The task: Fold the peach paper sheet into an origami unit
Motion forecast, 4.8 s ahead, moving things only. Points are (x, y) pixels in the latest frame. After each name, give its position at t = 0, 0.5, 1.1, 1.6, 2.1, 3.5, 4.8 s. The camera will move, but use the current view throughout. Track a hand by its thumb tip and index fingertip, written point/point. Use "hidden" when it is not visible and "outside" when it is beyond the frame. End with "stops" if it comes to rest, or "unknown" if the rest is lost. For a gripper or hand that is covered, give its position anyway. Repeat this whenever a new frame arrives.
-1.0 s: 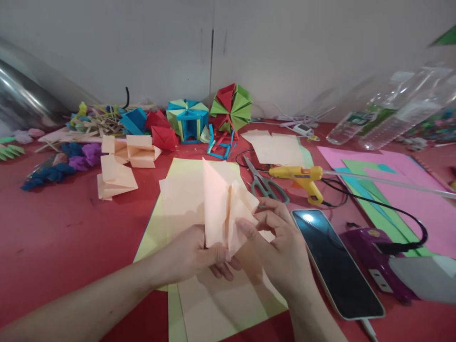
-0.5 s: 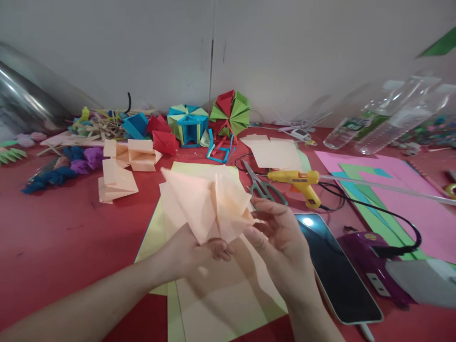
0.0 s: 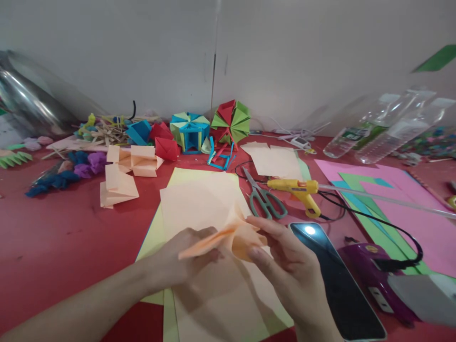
folded peach paper: (229, 237) (227, 245) (228, 253) (229, 253) (228, 253) (210, 214) (206, 220)
right hand: (250, 245)/(249, 221) (239, 238)/(241, 249) (238, 257)/(250, 272) (233, 248)/(241, 258) (235, 255)/(239, 264) (236, 243)/(240, 249) (229, 242)/(233, 239)

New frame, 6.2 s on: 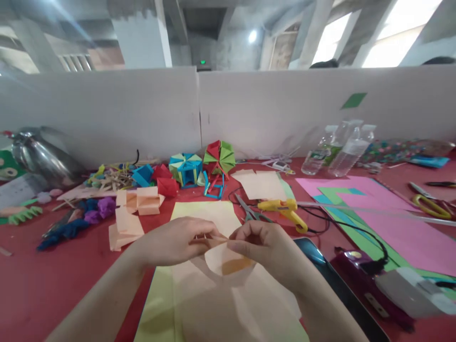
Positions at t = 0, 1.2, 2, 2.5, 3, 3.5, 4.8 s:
folded peach paper: (228, 256) (229, 234) (209, 240) (200, 238) (203, 238) (202, 234) (205, 239)
left hand: (215, 249)/(222, 250) (227, 227)/(230, 241) (211, 232)/(215, 236) (202, 233)/(207, 233) (204, 231)/(207, 235) (199, 229)/(206, 228) (210, 223)/(207, 231)
right hand: (230, 240)/(239, 246) (233, 232)/(230, 231) (225, 232)/(221, 242) (218, 236)/(213, 247) (223, 232)/(224, 253) (232, 224)/(222, 232) (230, 238)/(221, 220)

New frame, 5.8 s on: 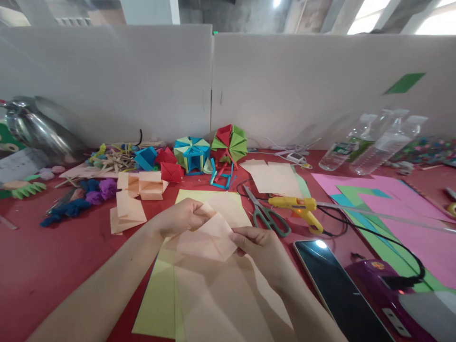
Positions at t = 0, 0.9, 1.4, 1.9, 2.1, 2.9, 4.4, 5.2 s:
folded peach paper: (210, 239) (227, 203) (218, 211) (215, 209) (214, 208) (228, 221) (229, 216) (231, 228)
left hand: (214, 228)/(205, 229) (221, 207)/(215, 201) (228, 224)/(228, 237) (229, 224)/(228, 239) (229, 224)/(230, 235) (234, 241)/(233, 249) (231, 229)/(231, 238) (235, 240)/(233, 244)
right hand: (230, 233)/(224, 234) (245, 216)/(241, 220) (234, 226)/(233, 229) (228, 232)/(229, 231) (230, 232)/(235, 212) (253, 227)/(252, 211) (247, 225)/(258, 238) (247, 222)/(247, 235)

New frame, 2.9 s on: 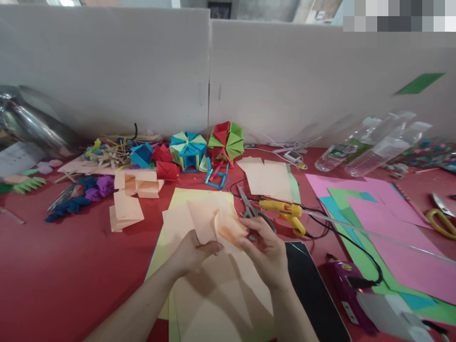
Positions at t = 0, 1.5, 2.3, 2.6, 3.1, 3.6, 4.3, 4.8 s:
folded peach paper: (217, 226) (218, 221) (220, 232) (219, 235) (219, 236) (218, 236) (220, 236) (237, 228)
left hand: (221, 243)/(220, 250) (219, 234)/(219, 240) (223, 243)/(221, 245) (224, 246)/(223, 247) (224, 242)/(221, 250) (223, 240)/(220, 251) (225, 242)/(225, 241) (229, 253)/(228, 259)
right hand: (238, 236)/(238, 221) (233, 231)/(243, 243) (234, 229)/(233, 239) (232, 230)/(237, 245) (229, 232)/(235, 240) (222, 235)/(230, 213) (223, 236)/(230, 215) (244, 223)/(252, 208)

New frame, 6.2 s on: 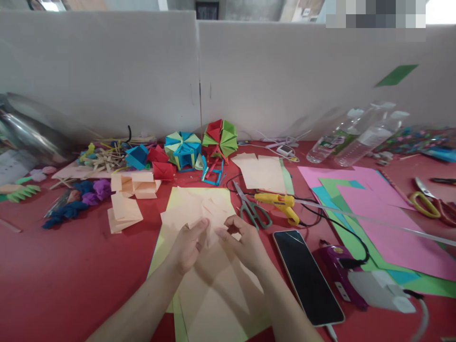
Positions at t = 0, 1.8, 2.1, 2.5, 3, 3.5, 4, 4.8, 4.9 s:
folded peach paper: (214, 224) (191, 218) (190, 217) (189, 217) (189, 217) (198, 219) (211, 230) (215, 222) (216, 230)
left hand: (209, 218)/(213, 223) (200, 213)/(207, 215) (199, 214)/(205, 215) (197, 215)/(202, 219) (196, 214)/(203, 216) (205, 218)/(210, 219) (216, 226)/(218, 220) (210, 219)/(210, 215) (211, 223)/(210, 217)
right hand: (218, 229)/(225, 232) (218, 227)/(215, 239) (213, 235)/(216, 239) (215, 236)/(216, 243) (214, 235)/(216, 239) (215, 229)/(219, 235) (218, 226)/(222, 230) (233, 217)/(235, 204) (237, 217)/(238, 200)

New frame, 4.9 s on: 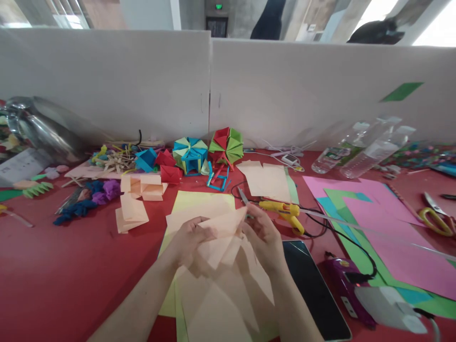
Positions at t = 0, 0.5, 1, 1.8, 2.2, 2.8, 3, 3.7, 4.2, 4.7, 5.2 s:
folded peach paper: (222, 236) (219, 244) (216, 248) (216, 252) (216, 253) (217, 252) (217, 253) (215, 262) stops
left hand: (216, 228)/(215, 222) (208, 223)/(215, 222) (207, 221)/(216, 225) (209, 228)/(216, 226) (211, 229)/(215, 228) (212, 228)/(215, 227) (212, 230)/(215, 226) (216, 236)/(218, 235) (213, 233)/(216, 234) (211, 229)/(213, 233) (215, 231)/(215, 231)
right hand: (243, 224)/(243, 207) (243, 236)/(235, 222) (239, 238)/(232, 229) (240, 240)/(232, 231) (240, 240)/(232, 232) (239, 239)/(232, 231) (239, 241)/(231, 231) (234, 241)/(231, 239) (234, 246)/(229, 243) (233, 245)/(229, 240) (234, 243)/(226, 241)

